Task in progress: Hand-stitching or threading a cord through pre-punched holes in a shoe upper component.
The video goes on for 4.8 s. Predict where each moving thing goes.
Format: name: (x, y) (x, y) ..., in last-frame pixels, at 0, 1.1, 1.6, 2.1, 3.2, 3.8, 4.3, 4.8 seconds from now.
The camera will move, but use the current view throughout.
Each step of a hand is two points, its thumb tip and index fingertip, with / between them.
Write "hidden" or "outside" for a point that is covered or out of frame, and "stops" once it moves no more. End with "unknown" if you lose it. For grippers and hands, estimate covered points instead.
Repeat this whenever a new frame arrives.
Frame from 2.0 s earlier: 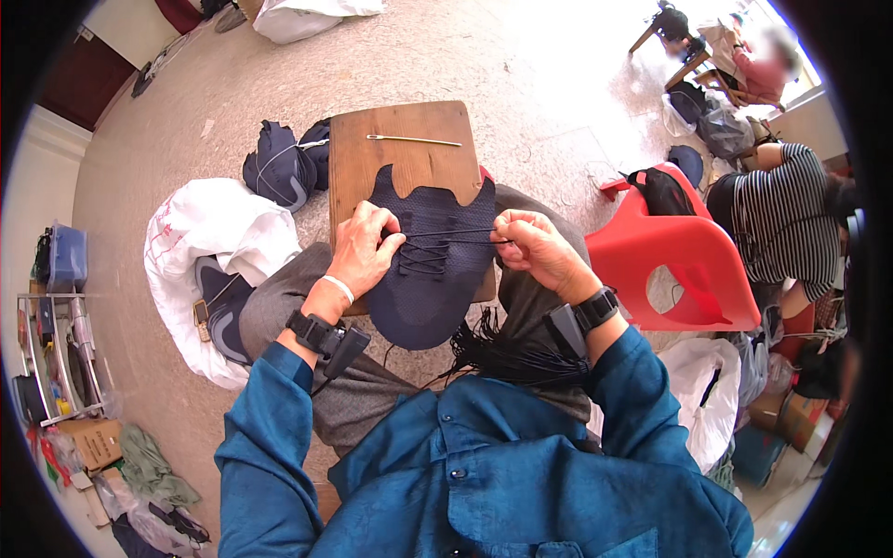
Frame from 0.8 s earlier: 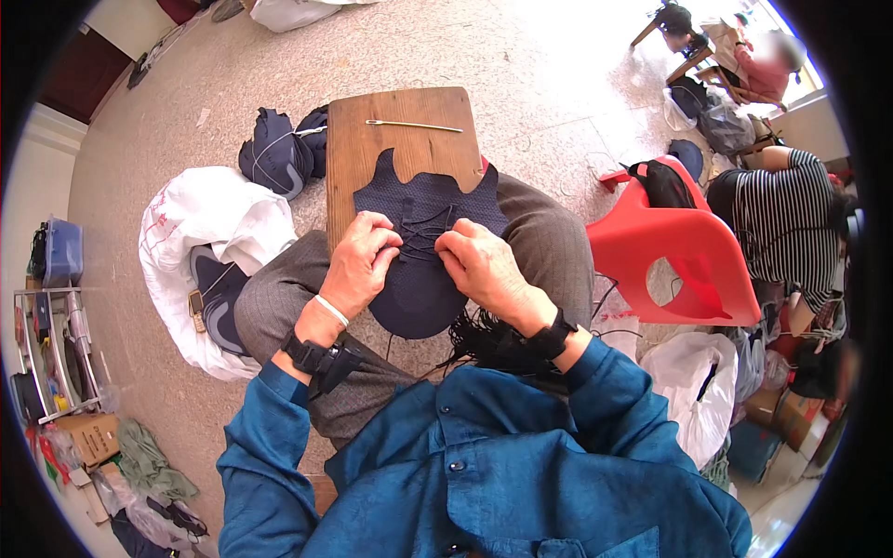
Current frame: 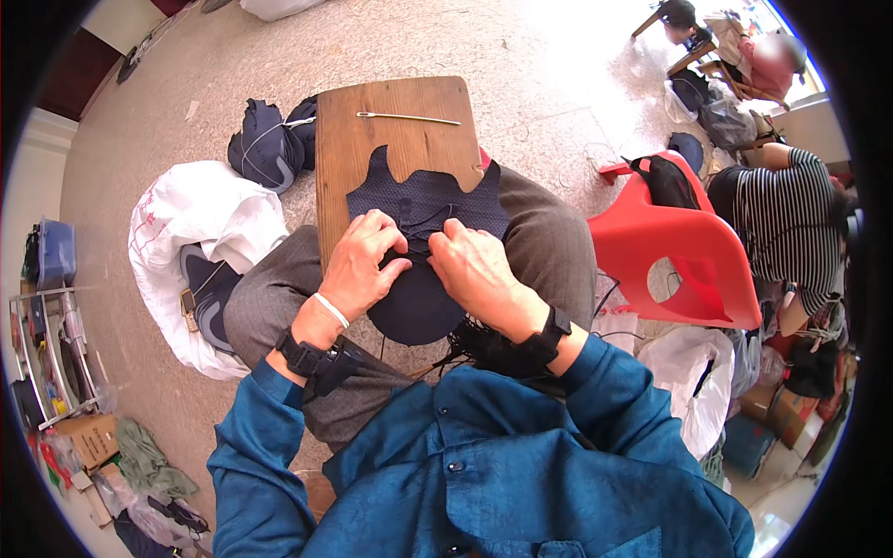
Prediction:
black shoelace: (419, 237) (422, 236) (424, 238) (423, 240) (430, 244) (433, 241) (451, 241) (450, 238)
left hand: (404, 265)/(399, 251) (395, 256)/(392, 251) (393, 261)/(389, 247) (395, 232)/(398, 211) (398, 233)/(404, 229) (409, 213)/(412, 208) (444, 251)/(448, 228) (441, 238)/(443, 224)
right hand: (443, 264)/(440, 254) (437, 274)/(445, 253) (450, 248)/(449, 236) (475, 241)/(455, 220) (482, 204)/(479, 197) (484, 242)/(486, 241) (474, 238)/(474, 238) (471, 241)/(469, 224)

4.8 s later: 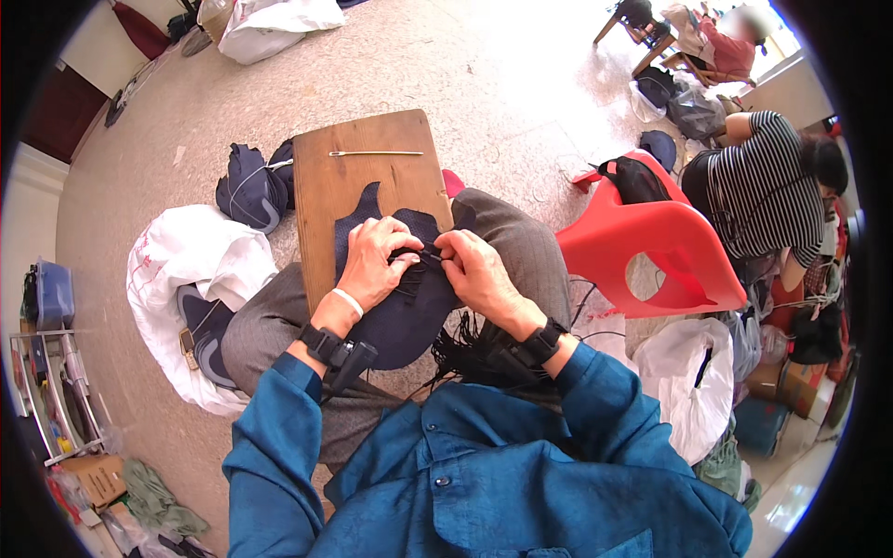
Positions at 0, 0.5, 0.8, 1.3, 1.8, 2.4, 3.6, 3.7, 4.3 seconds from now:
black shoelace: (424, 261) (425, 262) (422, 264) (417, 262) (414, 263) (411, 264) (400, 267) (400, 267) (393, 272)
left hand: (416, 262)/(416, 248) (418, 256)/(414, 251) (411, 256)/(408, 251) (411, 255)/(406, 252) (401, 248)/(397, 246) (404, 252)/(402, 249) (375, 232)/(379, 222) (374, 232)/(377, 221) (321, 226)/(315, 212)
right hand: (445, 262)/(440, 246) (450, 259)/(446, 241) (448, 259)/(446, 246) (445, 256)/(442, 243) (449, 252)/(444, 238) (443, 253)/(442, 238) (445, 259)/(443, 244) (446, 258)/(444, 244) (424, 289)/(417, 280)

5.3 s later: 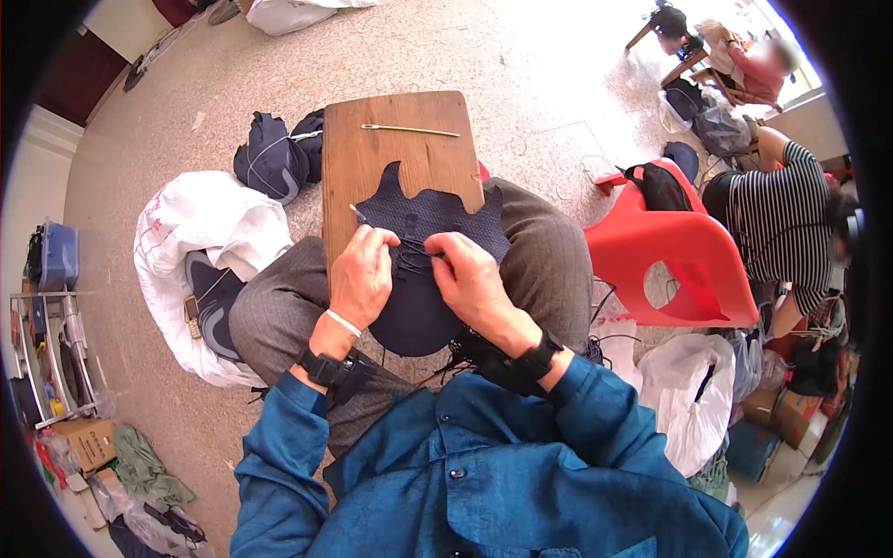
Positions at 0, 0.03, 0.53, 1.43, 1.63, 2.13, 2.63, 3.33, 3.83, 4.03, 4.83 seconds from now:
left hand: (386, 244)/(393, 238) (388, 246)/(394, 239) (398, 251)/(401, 234) (395, 255)/(395, 247) (402, 263)/(399, 257) (396, 275)/(391, 260) (401, 273)/(395, 264) (399, 273)/(396, 266) (398, 274)/(394, 273) (395, 276)/(391, 273) (397, 282)/(394, 266)
right hand: (440, 260)/(433, 245) (434, 257)/(427, 243) (414, 270)/(407, 257) (467, 271)/(463, 260) (466, 267)/(464, 256) (451, 271)/(443, 257) (450, 271)/(447, 263) (442, 265)/(441, 258) (434, 285)/(442, 253) (433, 288)/(444, 251) (406, 283)/(403, 271)

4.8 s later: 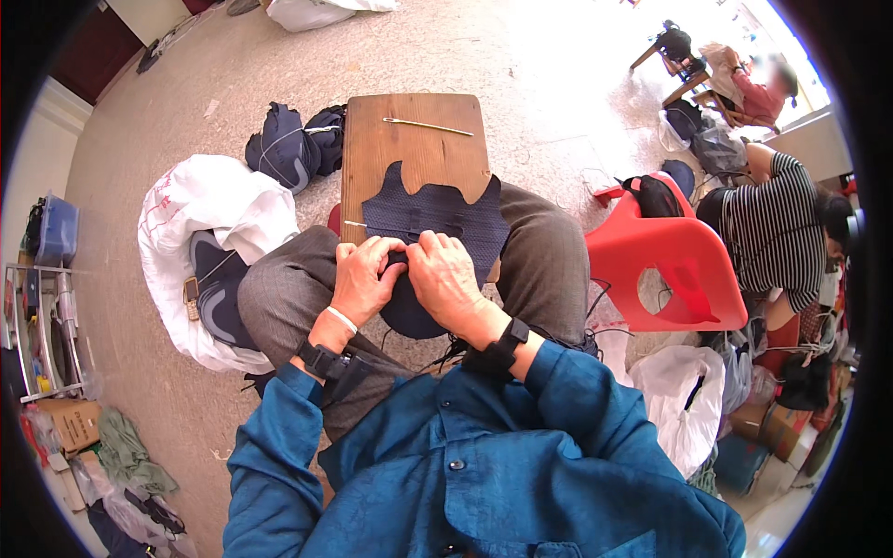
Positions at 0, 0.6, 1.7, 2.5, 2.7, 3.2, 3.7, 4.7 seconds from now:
black shoelace: (413, 243) (426, 251) stops
right hand: (414, 269)/(412, 257) (462, 266)/(459, 259) (461, 264)/(459, 256) (445, 272)/(450, 245) (444, 278)/(449, 242) (463, 269)/(461, 245) (474, 256)/(468, 249) (470, 254)/(466, 248)

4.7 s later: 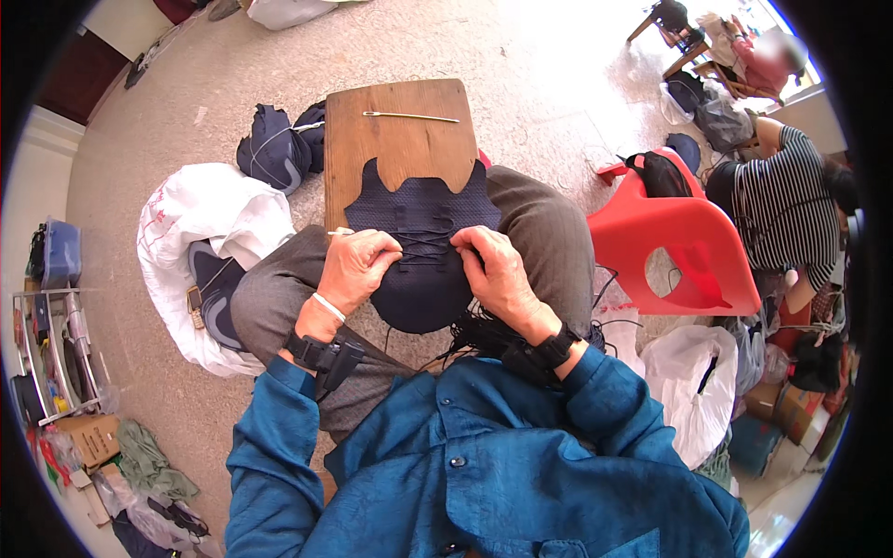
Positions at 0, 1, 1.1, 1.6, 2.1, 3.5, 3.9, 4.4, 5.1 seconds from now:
black shoelace: (423, 246) (424, 245) (425, 244) (420, 243) (428, 242) (420, 242) (416, 236) (418, 241) (409, 232)
left hand: (400, 254)/(394, 251) (400, 246)/(389, 250) (401, 245)/(390, 248) (403, 245)/(390, 248) (403, 248)/(388, 250) (373, 220)/(367, 225) (386, 206)/(388, 204) (379, 183)/(384, 183) (387, 221)/(385, 217)
right hand: (465, 248)/(460, 243) (466, 250)/(459, 242) (464, 248)/(459, 238) (442, 245)/(435, 235) (458, 245)/(455, 236) (435, 260)/(444, 216) (439, 258)/(443, 218) (443, 255)/(443, 220) (436, 248)/(428, 218)

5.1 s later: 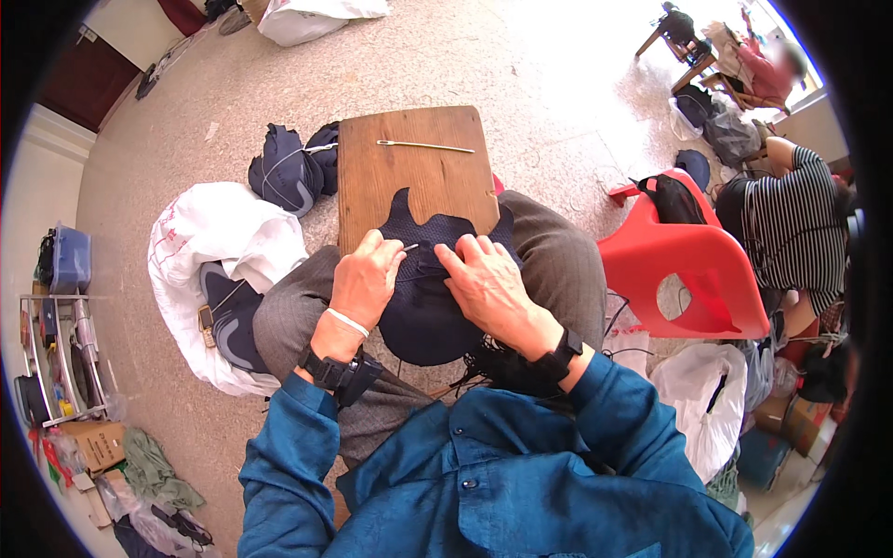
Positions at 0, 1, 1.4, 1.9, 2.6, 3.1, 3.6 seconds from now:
black shoelace: (424, 265) (422, 260) (423, 263) (435, 262) (430, 267) (438, 267) (452, 267)
left hand: (402, 254)/(400, 249) (396, 257)/(394, 248) (408, 259)/(406, 251) (421, 252)/(415, 249) (399, 252)/(404, 242) (404, 255)/(409, 243) (436, 255)/(444, 243)
right hand: (451, 281)/(443, 252) (448, 272)/(434, 239) (446, 266)/(435, 241) (444, 261)/(439, 240) (457, 259)/(455, 253) (476, 251)/(478, 250) (470, 263)/(477, 256)

